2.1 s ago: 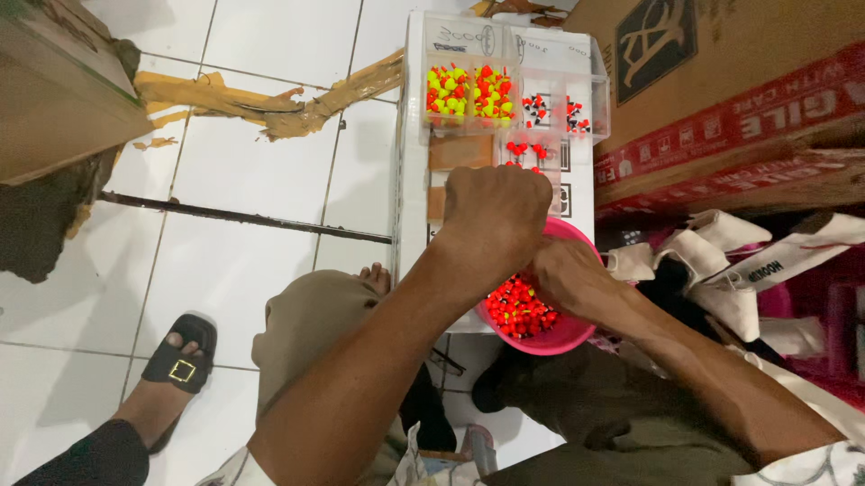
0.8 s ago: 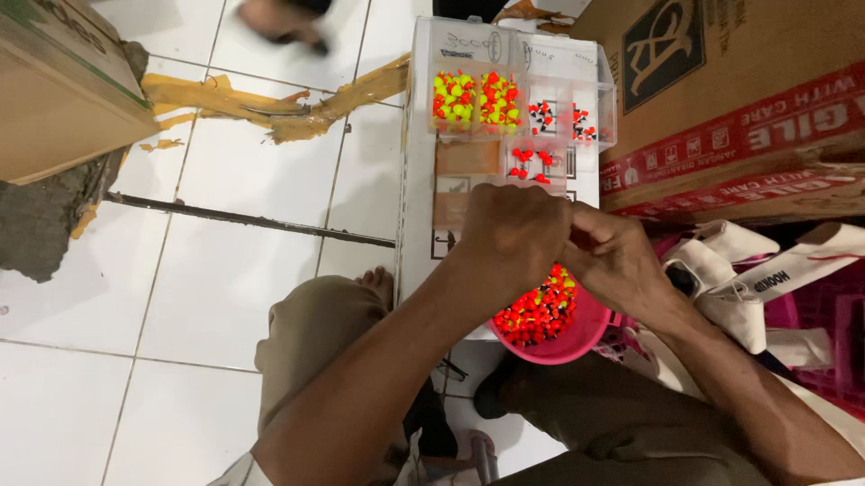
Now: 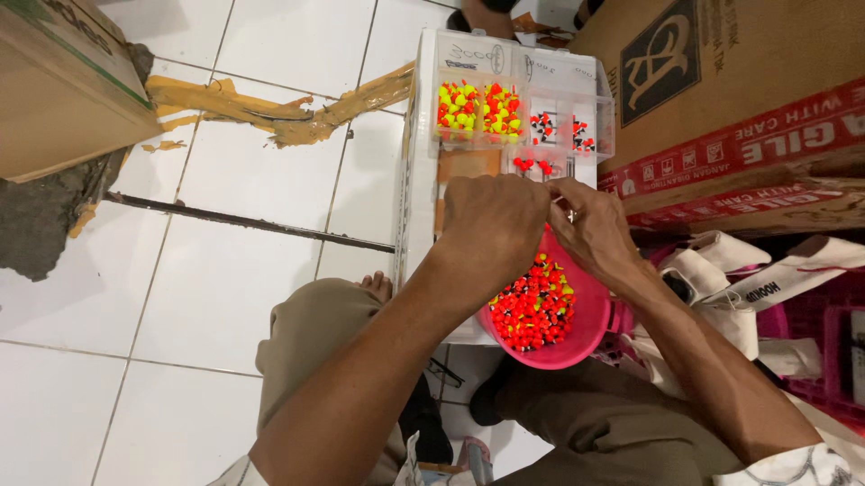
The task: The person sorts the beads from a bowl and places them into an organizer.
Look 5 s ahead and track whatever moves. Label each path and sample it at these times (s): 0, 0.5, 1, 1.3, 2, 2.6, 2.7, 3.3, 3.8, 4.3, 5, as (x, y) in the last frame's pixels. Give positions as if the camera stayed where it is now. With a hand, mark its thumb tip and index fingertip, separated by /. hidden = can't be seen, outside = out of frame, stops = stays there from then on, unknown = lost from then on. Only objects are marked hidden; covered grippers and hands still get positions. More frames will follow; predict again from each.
left hand: (518, 217)/(523, 219) (521, 213)/(525, 221) (512, 217)/(520, 216) (514, 215)/(522, 224) (562, 254)/(552, 240) (543, 217)/(543, 212) (542, 216)/(539, 214) (537, 218)/(533, 219) (536, 235)/(536, 222) (530, 223)/(535, 221) (527, 214)/(531, 219)
right hand: (547, 204)/(537, 196) (540, 316)/(531, 306) (541, 324)/(528, 310) (557, 287)/(535, 283) (556, 254)/(555, 249) (565, 213)/(558, 208) (563, 215)/(554, 207) (563, 222)/(556, 216) (535, 291)/(534, 288) (543, 293)/(553, 292) (566, 225)/(560, 216)

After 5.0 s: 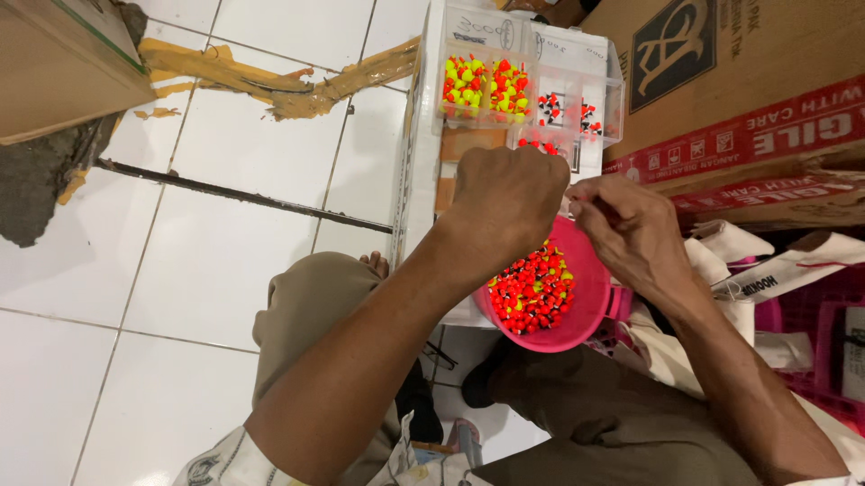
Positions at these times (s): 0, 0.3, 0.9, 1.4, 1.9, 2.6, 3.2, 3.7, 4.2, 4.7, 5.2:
left hand: (533, 194)/(537, 199) (531, 190)/(538, 194) (527, 187)/(536, 190) (528, 198)/(533, 196) (525, 206)/(536, 203) (553, 218)/(554, 202) (545, 180)/(543, 168) (548, 184)/(543, 173) (556, 192)/(544, 170) (545, 198)/(544, 178) (539, 198)/(543, 182)
right hand: (573, 207)/(567, 198) (563, 190)/(555, 192) (565, 188)/(556, 182) (550, 296)/(542, 288) (525, 286)/(524, 276) (565, 217)/(564, 213) (576, 160)/(572, 150) (574, 155)/(571, 139) (569, 216)/(563, 216) (528, 268)/(532, 267) (534, 271)/(553, 281)

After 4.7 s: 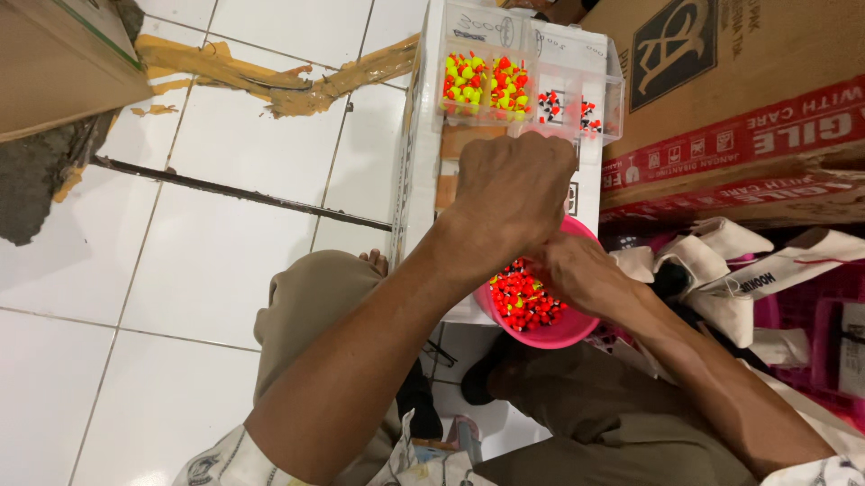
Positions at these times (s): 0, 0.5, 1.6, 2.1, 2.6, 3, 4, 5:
left hand: (543, 197)/(542, 177) (538, 197)/(541, 181) (531, 196)/(537, 189) (531, 191)/(540, 189) (534, 190)/(541, 187) (531, 194)/(538, 189) (538, 178)/(540, 171) (543, 178)/(546, 181)
right hand: (526, 266)/(530, 266) (532, 269)/(551, 279) (529, 269)/(539, 273) (531, 291)/(537, 278) (528, 284)/(531, 279) (521, 293)/(524, 287) (559, 157)/(554, 148) (517, 301)/(519, 295)

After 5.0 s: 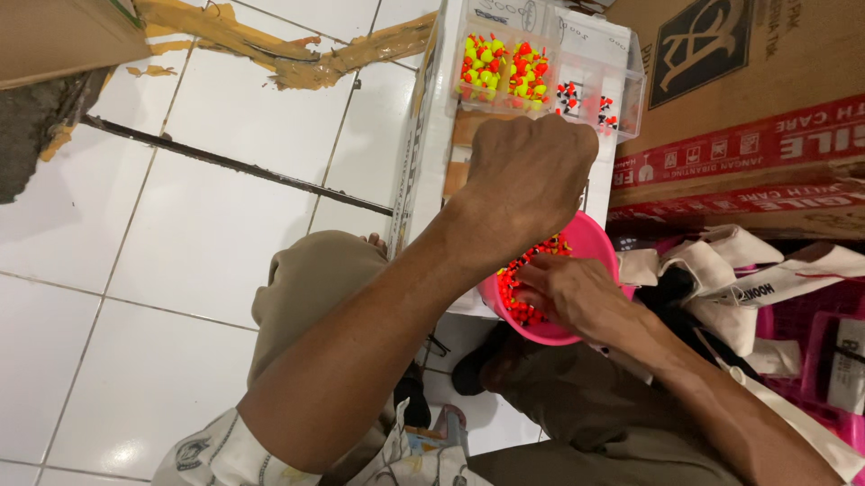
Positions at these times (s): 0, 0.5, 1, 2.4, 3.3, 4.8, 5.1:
left hand: (561, 170)/(563, 172) (556, 174)/(563, 178) (553, 177)/(561, 174) (549, 166)/(549, 157) (555, 180)/(559, 165) (550, 138)/(547, 148) (543, 145)/(545, 160)
right hand: (519, 295)/(522, 289) (512, 290)/(510, 287) (517, 291)/(513, 289) (575, 146)/(563, 139) (497, 292)/(506, 290) (589, 143)/(592, 132) (583, 154)/(575, 142)

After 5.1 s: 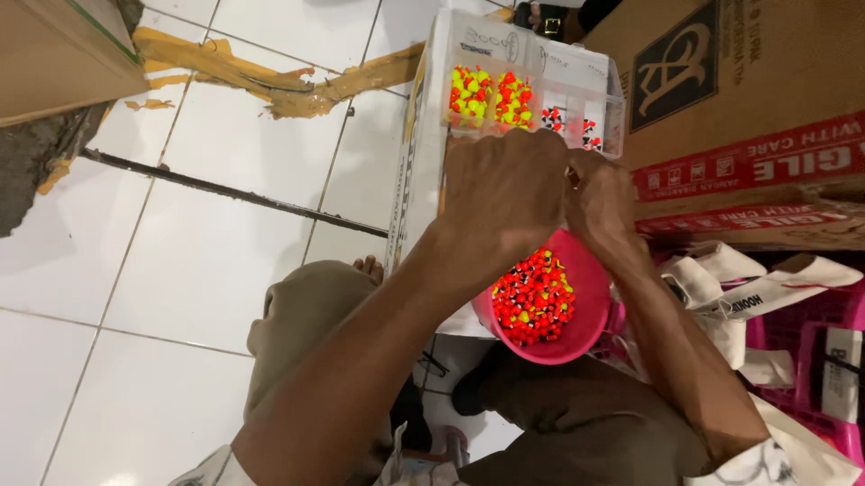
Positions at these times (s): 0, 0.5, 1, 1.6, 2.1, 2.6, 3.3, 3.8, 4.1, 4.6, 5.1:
left hand: (530, 179)/(532, 191) (551, 208)/(549, 204) (574, 210)/(569, 206) (566, 215)/(559, 203) (581, 255)/(573, 221) (584, 172)/(575, 173) (562, 179)/(556, 184) (562, 197)/(561, 188) (559, 201)/(561, 193) (560, 204)/(561, 198) (553, 194)/(557, 195)
right hand: (570, 180)/(561, 169) (553, 275)/(540, 267) (541, 292)/(547, 294) (540, 293)/(532, 287) (575, 231)/(564, 237) (605, 178)/(600, 174) (582, 177)/(569, 171) (543, 309)/(532, 294) (527, 306)/(527, 292) (524, 297)/(522, 287) (526, 302)/(512, 284)

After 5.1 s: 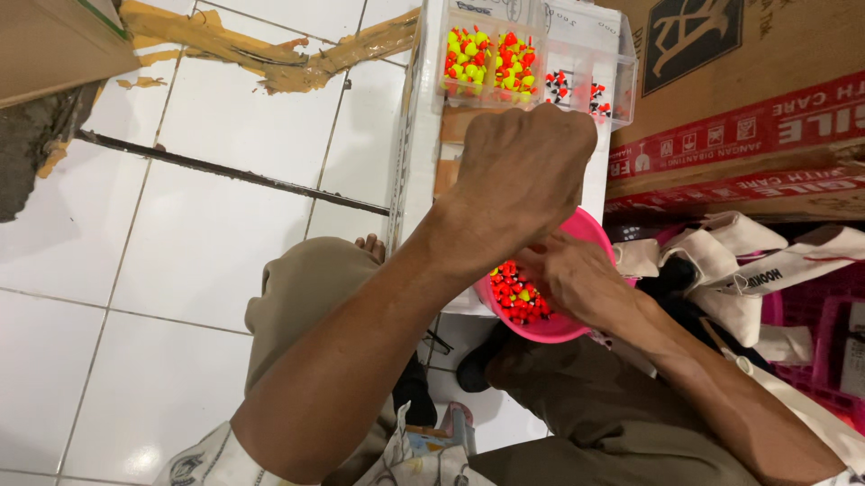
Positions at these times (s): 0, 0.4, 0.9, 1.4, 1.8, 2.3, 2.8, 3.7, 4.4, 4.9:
left hand: (553, 161)/(557, 163) (553, 163)/(559, 164) (553, 166)/(557, 165) (556, 168)/(560, 166) (560, 171)/(562, 166) (556, 170)/(558, 164) (561, 161)/(560, 162) (571, 177)/(555, 156) (556, 166)/(564, 157) (554, 168)/(562, 161)
right hand: (527, 278)/(513, 259) (531, 283)/(518, 270) (528, 298)/(533, 282) (508, 293)/(515, 285) (510, 305)/(520, 299) (522, 297)/(522, 293) (568, 225)/(559, 236) (557, 231)/(554, 231) (532, 278)/(528, 269) (532, 291)/(519, 275)

